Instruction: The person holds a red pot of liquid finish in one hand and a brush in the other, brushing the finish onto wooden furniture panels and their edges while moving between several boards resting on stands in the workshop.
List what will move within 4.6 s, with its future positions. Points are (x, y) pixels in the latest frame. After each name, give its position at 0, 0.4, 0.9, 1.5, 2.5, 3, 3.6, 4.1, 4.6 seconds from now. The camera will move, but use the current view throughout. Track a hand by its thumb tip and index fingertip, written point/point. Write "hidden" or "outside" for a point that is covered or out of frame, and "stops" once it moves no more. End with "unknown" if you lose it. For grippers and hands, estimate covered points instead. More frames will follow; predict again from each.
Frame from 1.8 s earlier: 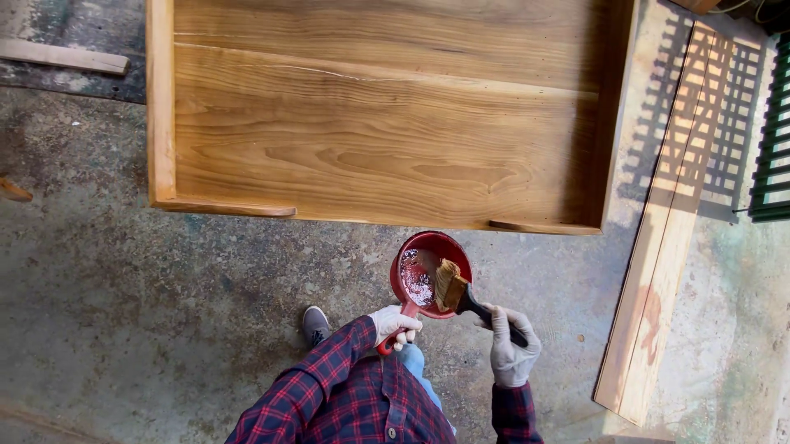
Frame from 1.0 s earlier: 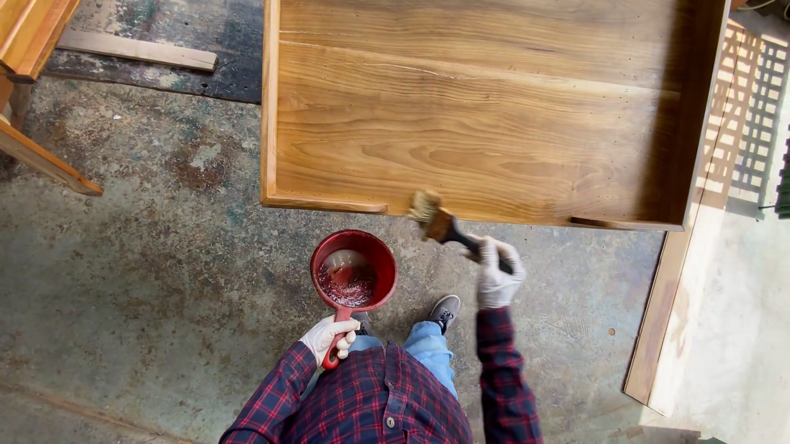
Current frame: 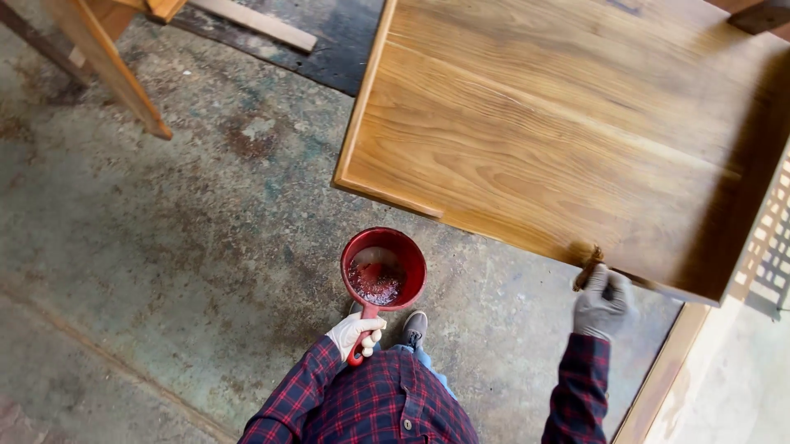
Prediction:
red plastic pot with handle: (383, 271) (368, 273) (350, 269) (344, 256) (382, 266) (373, 264) (370, 263) (384, 270) (406, 291)
black-handled paintbrush: (591, 271) (408, 236) (396, 216) (381, 194) (420, 200) (441, 221) (541, 255) (575, 279) (501, 265)
left hand: (380, 322)/(380, 325) (372, 323)/(373, 326) (355, 319)/(357, 321) (352, 307)/(354, 310) (383, 319)/(385, 320) (376, 316)/(377, 318) (371, 314)/(369, 317) (377, 321)/(379, 326) (390, 341)/(390, 346)
right hand: (595, 263)/(592, 273) (387, 253)/(396, 258) (397, 256)/(396, 248) (368, 231)/(373, 226) (456, 195)/(450, 198) (443, 218)/(443, 221) (573, 260)/(568, 264) (598, 300)/(594, 298) (529, 272)/(522, 272)

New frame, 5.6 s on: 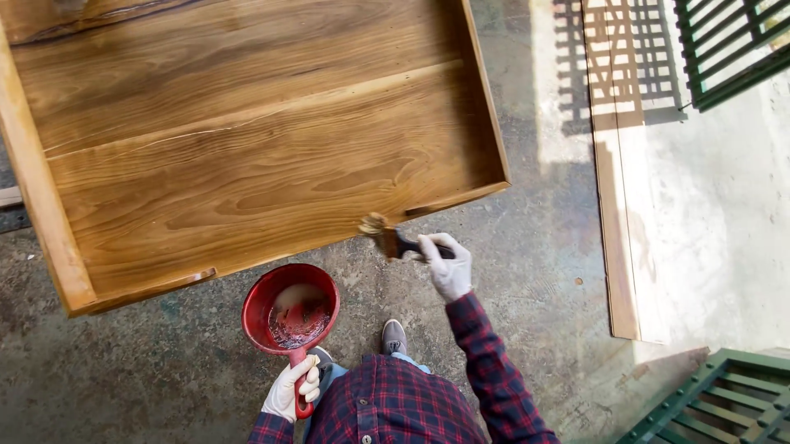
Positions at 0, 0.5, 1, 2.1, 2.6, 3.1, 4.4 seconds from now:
red plastic pot with handle: (291, 312) (378, 289) (396, 292) (403, 287) (381, 295) (356, 296) (201, 332)
black-handled paintbrush: (400, 244) (557, 224) (597, 205) (552, 221) (579, 215) (561, 152) (415, 175)
left hand: (309, 359)/(314, 361) (390, 338)/(393, 343) (414, 337)/(416, 340) (418, 338)/(419, 342) (394, 345)/(394, 349) (370, 348)/(373, 352) (228, 379)/(237, 380)
right hand: (423, 240)/(420, 241) (599, 232)/(590, 237) (641, 215)/(630, 222) (597, 218)/(587, 222) (636, 224)/(626, 228) (605, 166)/(597, 168) (446, 171)/(446, 178)

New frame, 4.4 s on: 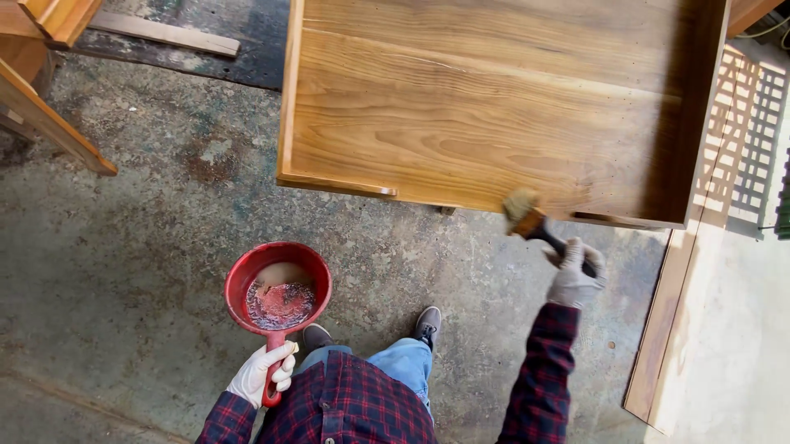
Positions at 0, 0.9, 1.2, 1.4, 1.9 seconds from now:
red plastic pot with handle: (278, 291) (265, 241) (258, 235) (252, 229) (262, 223)
black-handled paintbrush: (541, 231) (506, 219) (347, 227) (247, 219) (396, 213)
left hand: (287, 346)/(293, 350) (273, 293)/(275, 297) (263, 284)/(265, 289) (254, 277)/(257, 282) (262, 274)/(261, 279)
right hand: (577, 240)/(572, 246) (525, 224)/(521, 230) (350, 250)/(353, 245) (261, 252)/(262, 243) (410, 225)/(414, 221)

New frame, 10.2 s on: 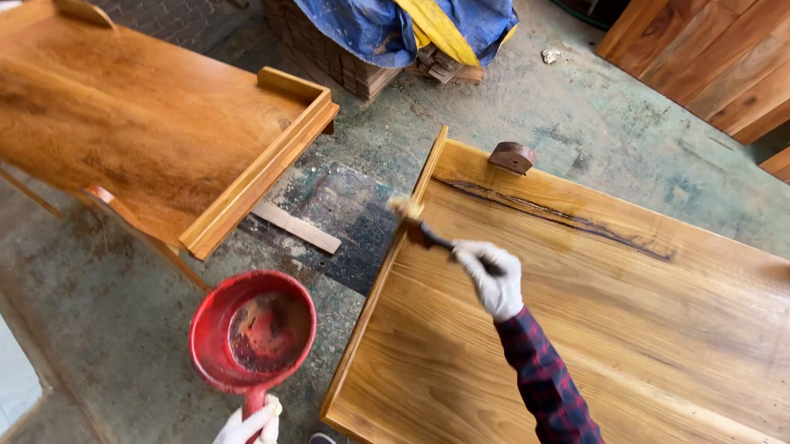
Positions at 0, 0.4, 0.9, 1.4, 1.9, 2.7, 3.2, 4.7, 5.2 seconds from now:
red plastic pot with handle: hidden (274, 322) (246, 423) (256, 431) (282, 383) outside outside (192, 279) (257, 211)
black-handled paintbrush: (427, 236) (473, 147) (417, 304) (403, 310) (432, 220) (410, 331) (423, 279) (363, 192) (430, 233)
right hand: (464, 251)/(460, 247) (481, 175)/(481, 168) (451, 299)/(447, 293) (415, 333)/(414, 329) (433, 242)/(436, 243) (448, 359)/(441, 346) (460, 296)/(456, 283) (398, 168)/(398, 165) (487, 223)/(485, 213)

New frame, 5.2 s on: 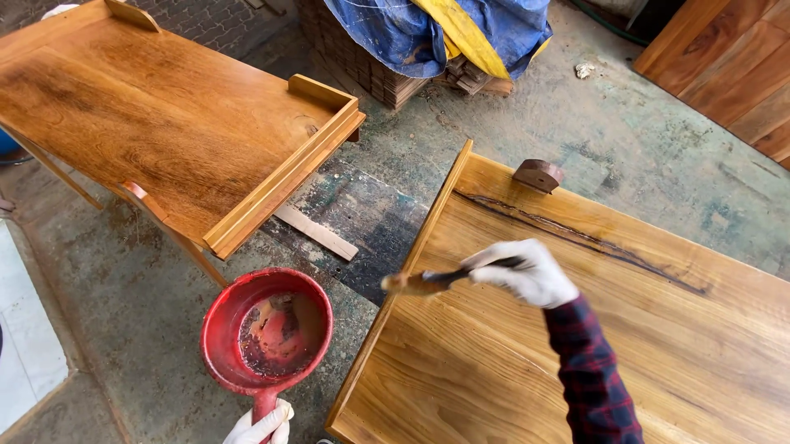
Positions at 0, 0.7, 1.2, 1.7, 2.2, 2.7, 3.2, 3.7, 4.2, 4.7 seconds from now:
red plastic pot with handle: (267, 334) outside outside outside outside outside outside outside outside outside
black-handled paintbrush: (441, 280) (442, 384) (463, 363) (462, 366) outside outside (406, 400) outside outside (414, 440)
left hand: (288, 415)/(293, 416) outside outside outside outside outside outside outside outside outside
right hand: (489, 253)/(484, 246) (465, 365)/(459, 360) (488, 364)/(487, 361) (484, 364)/(489, 360) outside outside (419, 412)/(419, 410) outside outside outside

